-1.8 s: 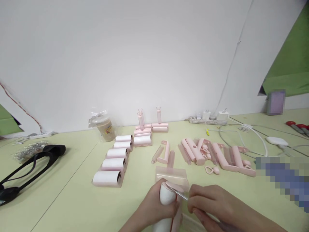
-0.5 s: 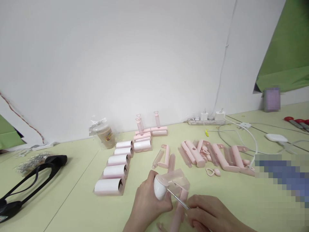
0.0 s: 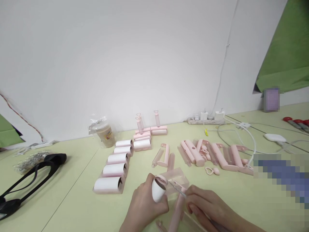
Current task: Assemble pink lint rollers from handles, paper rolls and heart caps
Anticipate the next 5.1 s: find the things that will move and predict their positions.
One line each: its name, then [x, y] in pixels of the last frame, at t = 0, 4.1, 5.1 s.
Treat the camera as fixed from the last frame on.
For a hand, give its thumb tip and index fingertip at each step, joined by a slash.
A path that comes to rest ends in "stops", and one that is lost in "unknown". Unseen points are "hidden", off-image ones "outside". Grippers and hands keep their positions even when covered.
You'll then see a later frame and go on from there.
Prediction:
white paper roll: [158, 190] [140, 152] [140, 152]
pink roller frame: [177, 213] [183, 169] [181, 166]
roller handle with heart cap: [191, 224] [174, 174] [147, 178]
left hand: [161, 197]/[158, 187] [186, 180]/[186, 185] unknown

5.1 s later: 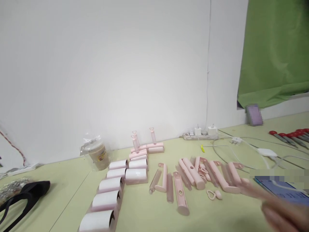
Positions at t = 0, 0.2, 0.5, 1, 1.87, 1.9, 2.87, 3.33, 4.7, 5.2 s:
screwdriver with clear handle: hidden hidden hidden hidden hidden hidden [228, 222] outside hidden hidden
white paper roll: [155, 150] [155, 150] [155, 150] [153, 150] [180, 223] [180, 225] outside outside [165, 222] [163, 222]
pink roller frame: [155, 146] [155, 146] [155, 146] [152, 145] [179, 216] [179, 219] outside outside outside outside
roller handle with heart cap: [153, 135] [153, 135] [153, 135] [153, 135] [192, 213] [192, 216] outside outside hidden hidden

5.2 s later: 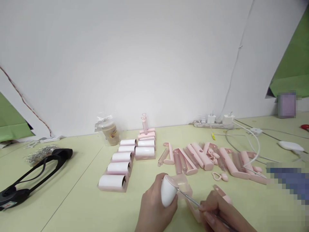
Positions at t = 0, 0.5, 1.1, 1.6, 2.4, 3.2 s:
screwdriver with clear handle: hidden [216, 204] [195, 150] [175, 157] [169, 147] [201, 141]
white paper roll: [168, 191] [162, 192] [175, 164] [174, 168] [170, 161] [175, 165]
pink roller frame: [194, 211] [215, 216] stops
left hand: [171, 195]/[169, 180] [165, 197]/[164, 178] [183, 170]/[179, 152] [183, 173]/[175, 152] [178, 164]/[172, 150] [182, 178]/[172, 153]

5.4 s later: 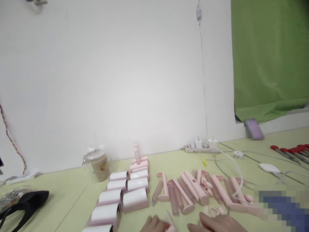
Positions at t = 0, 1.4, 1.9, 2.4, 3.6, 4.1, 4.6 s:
white paper roll: [135, 198] [135, 198] [135, 198] [135, 198] [135, 198] [135, 198] [139, 193]
pink lint roller: [139, 164] [139, 164] [139, 164] [139, 164] [139, 163] [177, 167] outside
pink lint roller: [140, 159] [140, 159] [140, 159] [140, 159] [138, 159] [167, 155] [208, 207]

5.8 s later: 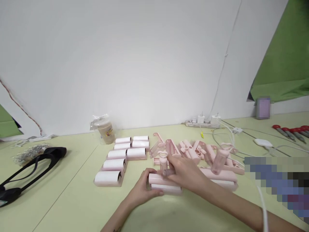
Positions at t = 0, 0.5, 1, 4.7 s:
screwdriver with clear handle: [168, 172] [188, 177] [218, 183] [197, 195]
pink lint roller: [165, 181] [164, 190] [162, 200] hidden
clear roller cover: [165, 191] [162, 179] [160, 168] [160, 168]
left hand: [162, 193]/[157, 173] [142, 168]/[148, 162] [168, 189]/[164, 181] unknown

